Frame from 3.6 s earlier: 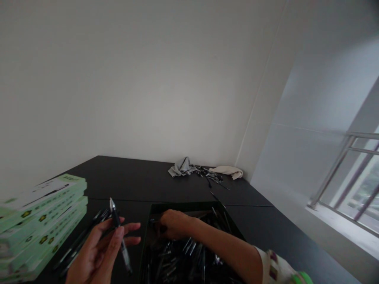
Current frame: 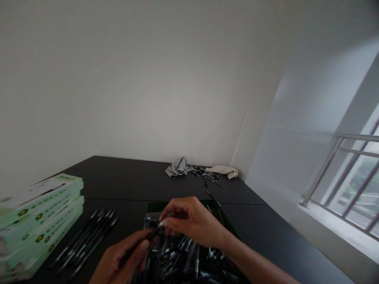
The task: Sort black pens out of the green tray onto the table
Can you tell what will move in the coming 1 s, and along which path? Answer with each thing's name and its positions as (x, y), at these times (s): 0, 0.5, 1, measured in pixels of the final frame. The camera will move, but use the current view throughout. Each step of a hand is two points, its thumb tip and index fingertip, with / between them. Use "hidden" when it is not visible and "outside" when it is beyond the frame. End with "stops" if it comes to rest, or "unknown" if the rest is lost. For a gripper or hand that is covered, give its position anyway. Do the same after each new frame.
black pen with silver tip: (144, 241) (140, 221) (138, 220)
right hand: (160, 226)/(157, 223) (164, 219)/(157, 217) (174, 237)/(158, 240)

